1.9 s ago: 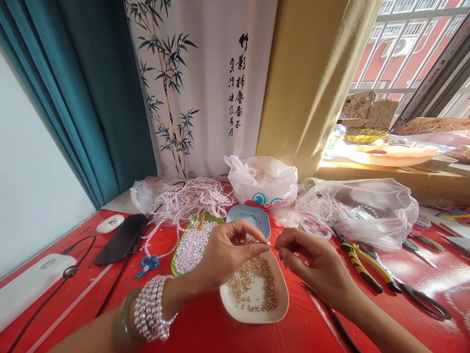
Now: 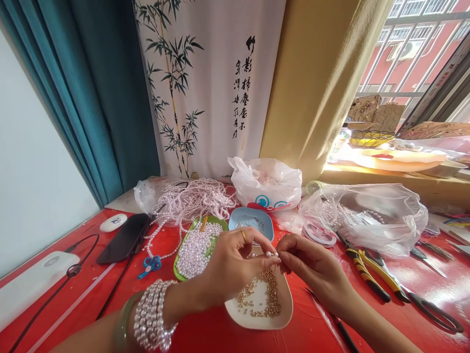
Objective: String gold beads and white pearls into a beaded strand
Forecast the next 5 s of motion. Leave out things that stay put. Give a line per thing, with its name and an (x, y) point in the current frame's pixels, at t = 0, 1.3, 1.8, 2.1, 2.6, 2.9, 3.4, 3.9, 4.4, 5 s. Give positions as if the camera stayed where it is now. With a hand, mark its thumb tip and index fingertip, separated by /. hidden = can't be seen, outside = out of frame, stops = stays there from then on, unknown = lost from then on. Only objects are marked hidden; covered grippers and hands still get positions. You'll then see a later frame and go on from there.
short strand of pearls and gold beads: (273, 255) (274, 246) (273, 246) (272, 247) (273, 246) (273, 249) (272, 248) (274, 246) (265, 246) (268, 248)
left hand: (280, 259)/(273, 256) (272, 249)/(274, 248) (272, 250)/(274, 246) (271, 248)/(270, 247) (271, 245)/(271, 247) (271, 248)/(274, 249) (272, 249)/(276, 246) (274, 248)/(272, 244) (261, 246)/(268, 248) (261, 251)/(268, 253)
right hand: (279, 252)/(279, 262) (295, 252)/(288, 257) (290, 252)/(281, 254) (286, 250)/(278, 252) (285, 239)/(273, 258) (285, 247)/(271, 256) (286, 254)/(278, 254) (285, 246)/(286, 251) (281, 246)/(280, 250) (276, 247)/(271, 254)

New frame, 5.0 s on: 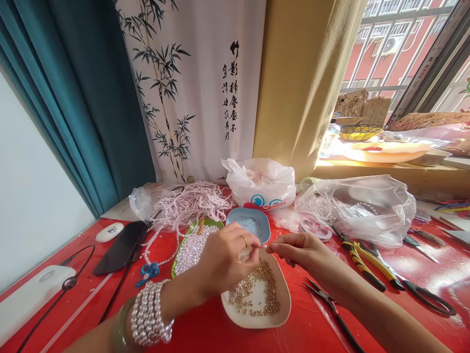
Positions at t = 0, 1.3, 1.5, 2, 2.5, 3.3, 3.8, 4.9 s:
short strand of pearls and gold beads: (261, 246) (261, 246) (261, 248) (266, 253) (264, 244) (263, 244) (262, 247) (250, 271)
left hand: (255, 249)/(262, 251) (255, 249)/(258, 253) (254, 251)/(259, 254) (262, 254)/(262, 246) (271, 257)/(257, 245) (270, 252)/(260, 245) stops
right hand: (270, 244)/(265, 252) (280, 236)/(276, 240) (277, 239)/(273, 244) (288, 232)/(290, 240) (281, 232)/(284, 244) (276, 234)/(278, 243) (275, 237)/(273, 241) (277, 249)/(273, 256)

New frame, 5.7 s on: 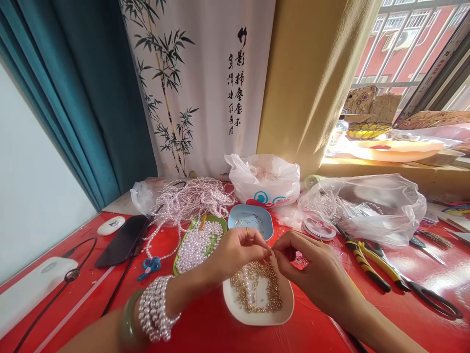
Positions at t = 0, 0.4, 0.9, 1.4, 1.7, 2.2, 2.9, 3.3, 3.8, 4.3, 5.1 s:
left hand: (271, 252)/(270, 255) (271, 249)/(276, 249) (276, 252)/(278, 252) (277, 253)/(276, 253) (274, 251)/(274, 252) (273, 249)/(273, 255) (272, 242)/(269, 238) (273, 244)/(267, 241) (270, 245)/(267, 243) (271, 247)/(269, 247) (269, 235)/(277, 236)
right hand: (280, 251)/(277, 259) (282, 246)/(279, 252) (284, 244)/(279, 250) (284, 248)/(278, 255) (287, 246)/(282, 252) (284, 244)/(278, 248) (267, 251)/(263, 256) (270, 254)/(264, 266) (268, 263)/(259, 270) (268, 271)/(263, 283) (276, 249)/(262, 237)

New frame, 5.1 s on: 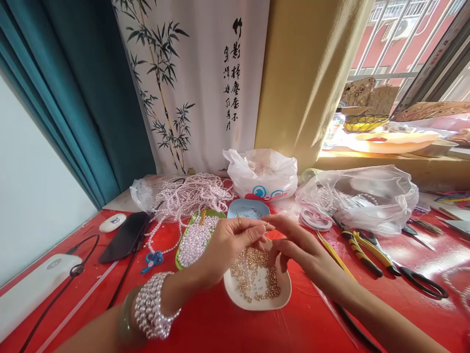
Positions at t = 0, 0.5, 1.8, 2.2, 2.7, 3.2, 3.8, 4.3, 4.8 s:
short strand of pearls and gold beads: (246, 263) (248, 266) (250, 264) (251, 263) (255, 258) (255, 257) (255, 258) (253, 257) (249, 260)
small black-handled pliers: (342, 312) (342, 312) (335, 283) (322, 255) (296, 252) (295, 251) (296, 252) (309, 236) (295, 245)
left hand: (266, 226)/(274, 227) (268, 231)/(272, 228) (268, 232)/(269, 228) (267, 231)/(265, 225) (269, 233)/(269, 222) (271, 234)/(270, 224) (272, 236)/(271, 227) (271, 232)/(268, 225) (268, 232)/(269, 222)
right hand: (274, 239)/(260, 228) (284, 221)/(284, 241) (342, 301)/(339, 285) (338, 270)/(311, 261) (301, 259)/(284, 258) (299, 260)/(288, 266) (295, 259)/(285, 255) (303, 242)/(297, 241) (292, 250)/(290, 241)

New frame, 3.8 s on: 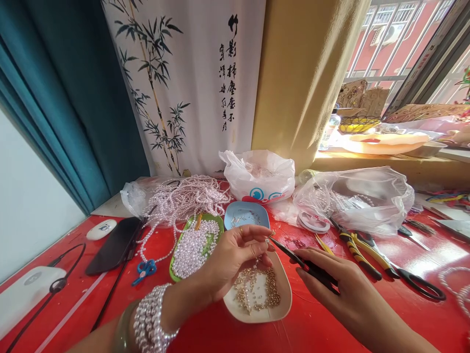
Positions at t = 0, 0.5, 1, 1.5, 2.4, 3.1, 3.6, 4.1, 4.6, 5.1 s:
short strand of pearls and gold beads: (254, 269) (252, 267) (247, 270) (256, 278) (257, 266) (256, 260) (258, 262) (259, 268) (260, 266) (250, 281)
small black-handled pliers: (297, 259) (310, 241) (294, 251) (303, 272) stops
yellow and black long-nose pliers: (354, 243) (354, 243) (354, 243) (354, 243) (356, 245) (356, 242) (382, 242) (354, 248) (317, 257) (308, 257)
left hand: (272, 244)/(270, 234) (270, 240)/(267, 231) (267, 240)/(269, 228) (271, 256)/(276, 245) (264, 240)/(264, 228) (259, 231)/(259, 220) (263, 235)/(259, 228) (265, 239)/(260, 230) (268, 242)/(263, 231) (274, 255)/(277, 242)
right hand: (296, 268)/(285, 262) (304, 249)/(297, 246) (291, 256)/(289, 246) (282, 259)/(280, 269) (359, 249)/(367, 256) (356, 248)/(362, 248) (394, 252)/(390, 249) unknown

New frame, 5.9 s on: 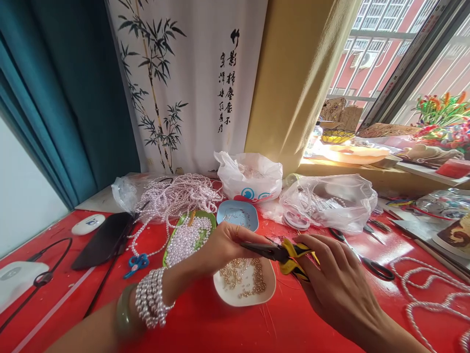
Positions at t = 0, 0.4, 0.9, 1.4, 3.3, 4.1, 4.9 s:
short strand of pearls and gold beads: (241, 269) (240, 263) (239, 257) (241, 256) (245, 249) (244, 252) (244, 253)
yellow and black long-nose pliers: (291, 257) (279, 247) (322, 241) (345, 254) (348, 248) stops
yellow tweezers: (315, 255) (315, 255) (315, 255) (315, 255) (315, 242) (268, 241) (267, 240)
left hand: (266, 258)/(273, 244) (261, 243)/(263, 236) (257, 235)/(257, 226) (256, 238)/(258, 228) (255, 226)/(258, 218) (259, 234)/(263, 225) (260, 237)/(264, 230)
right hand: (299, 261)/(291, 254) (277, 258)/(279, 262) (317, 250)/(321, 259) (339, 256)/(338, 256) (307, 243)/(308, 254) (265, 237)/(279, 259) (263, 238)/(278, 259)

